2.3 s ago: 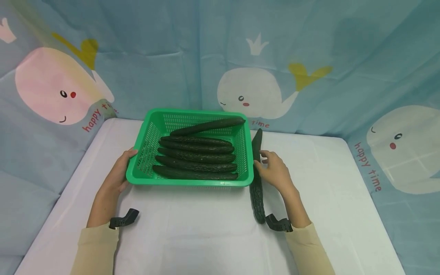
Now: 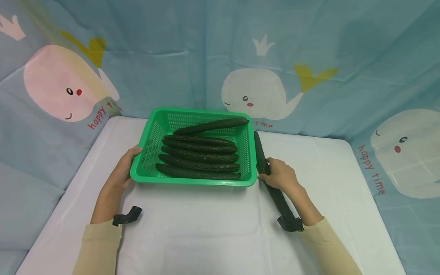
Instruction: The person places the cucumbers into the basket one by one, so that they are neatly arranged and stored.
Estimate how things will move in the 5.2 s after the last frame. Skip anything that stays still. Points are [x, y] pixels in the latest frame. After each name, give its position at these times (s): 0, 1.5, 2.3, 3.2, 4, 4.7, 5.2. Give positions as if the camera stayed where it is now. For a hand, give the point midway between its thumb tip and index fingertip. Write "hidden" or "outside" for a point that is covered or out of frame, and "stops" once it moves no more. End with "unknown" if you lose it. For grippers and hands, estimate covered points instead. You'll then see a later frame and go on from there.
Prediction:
long dark green cucumber: [269, 177] [275, 176] [273, 161] [250, 143] [218, 130] [206, 129] [203, 138]
right hand: [260, 169] [267, 170] [266, 155] [242, 139] [210, 129] [197, 127] [195, 135]

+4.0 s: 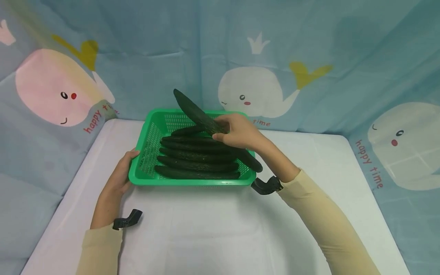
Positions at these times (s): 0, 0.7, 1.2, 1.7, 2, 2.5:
long dark green cucumber: [216, 130] [203, 129] [201, 138] [198, 153] stops
right hand: [207, 129] [194, 127] [193, 135] [211, 136] [218, 137] [241, 142]

